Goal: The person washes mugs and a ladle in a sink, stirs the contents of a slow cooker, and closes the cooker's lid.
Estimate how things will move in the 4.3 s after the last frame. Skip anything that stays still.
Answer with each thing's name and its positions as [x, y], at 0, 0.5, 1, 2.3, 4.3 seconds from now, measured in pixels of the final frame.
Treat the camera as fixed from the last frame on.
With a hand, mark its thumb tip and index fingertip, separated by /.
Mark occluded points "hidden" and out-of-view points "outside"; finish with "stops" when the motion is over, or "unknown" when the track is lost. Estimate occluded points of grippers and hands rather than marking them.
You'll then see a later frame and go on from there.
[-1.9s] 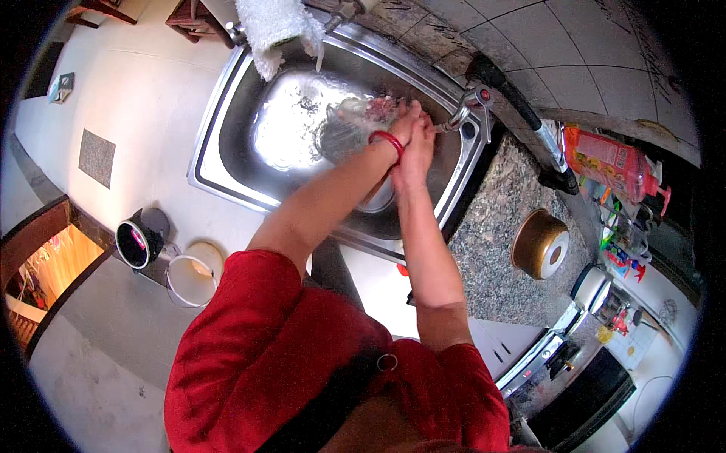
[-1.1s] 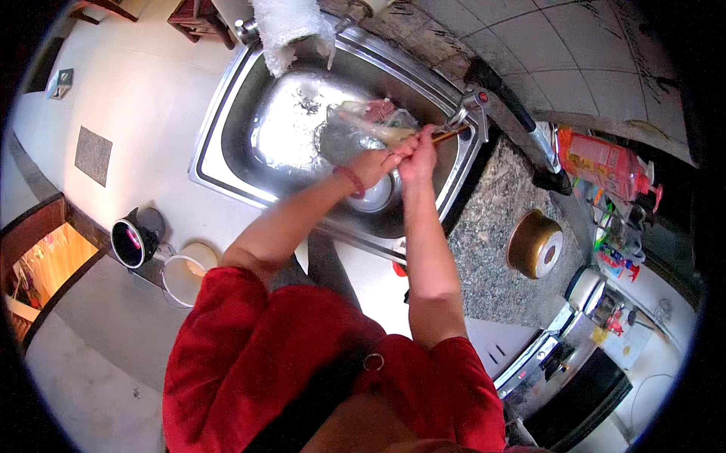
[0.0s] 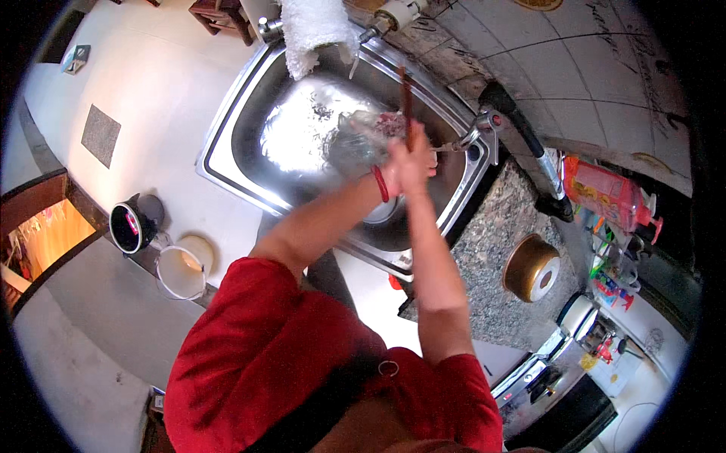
bundle of brown chopsticks: [408, 120] [401, 163] [409, 156] [452, 175] hidden
left hand: [412, 142]/[432, 150] [366, 179]/[366, 179] [381, 163]/[368, 180] [358, 149]/[355, 148] [313, 172]/[313, 168]
right hand: [398, 138]/[412, 122] [461, 127]/[448, 134] [445, 128]/[433, 132] [480, 183]/[476, 181] [645, 375]/[653, 350]

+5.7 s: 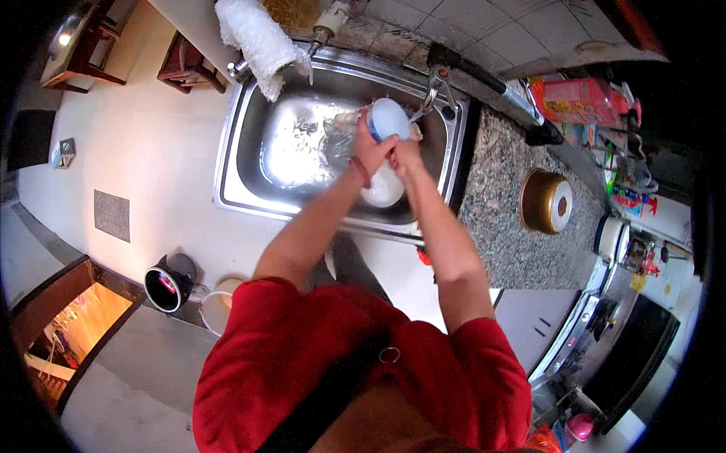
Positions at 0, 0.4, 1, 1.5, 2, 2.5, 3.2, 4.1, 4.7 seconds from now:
pale blue patterned bowl: [388, 120] [405, 114] [393, 115] [393, 130] [388, 132] [391, 133] [404, 149] [503, 165] [503, 165]
white ceramic bowl: [382, 186] [382, 186] [382, 186] [382, 186] [382, 186] [382, 186] [382, 186] [389, 150] [391, 131]
left hand: [384, 142]/[365, 118] [385, 126]/[381, 104] [382, 132]/[375, 106] [384, 135]/[377, 109] [386, 138]/[384, 136] [380, 129]/[379, 125] [381, 159]/[376, 159] [377, 165]/[380, 163] [376, 128]/[373, 108]
right hand: [393, 139]/[391, 143] [394, 133]/[400, 131] [389, 136]/[392, 140] [397, 123]/[401, 116] [402, 139]/[400, 124] [406, 134]/[404, 132] [423, 158]/[420, 138] [521, 179]/[512, 183] [399, 156]/[388, 146]

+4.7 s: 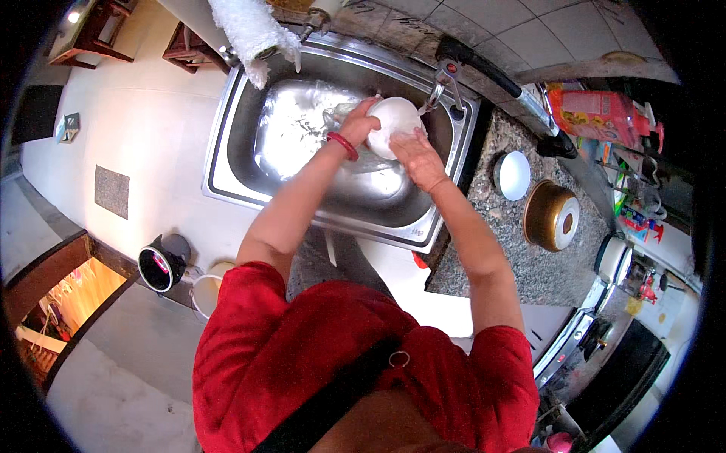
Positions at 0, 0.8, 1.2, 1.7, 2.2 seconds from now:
white ceramic bowl: [394, 127] [400, 124] [385, 118] [404, 136] [408, 135]
left hand: [379, 122]/[378, 100] [383, 135]/[392, 122] [397, 143]/[396, 126] [406, 139]/[396, 124] [405, 119]/[406, 120]
right hand: [400, 154]/[390, 142] [427, 117]/[416, 113] [392, 121]/[404, 105] [423, 111]/[419, 118] [434, 111]/[427, 122]

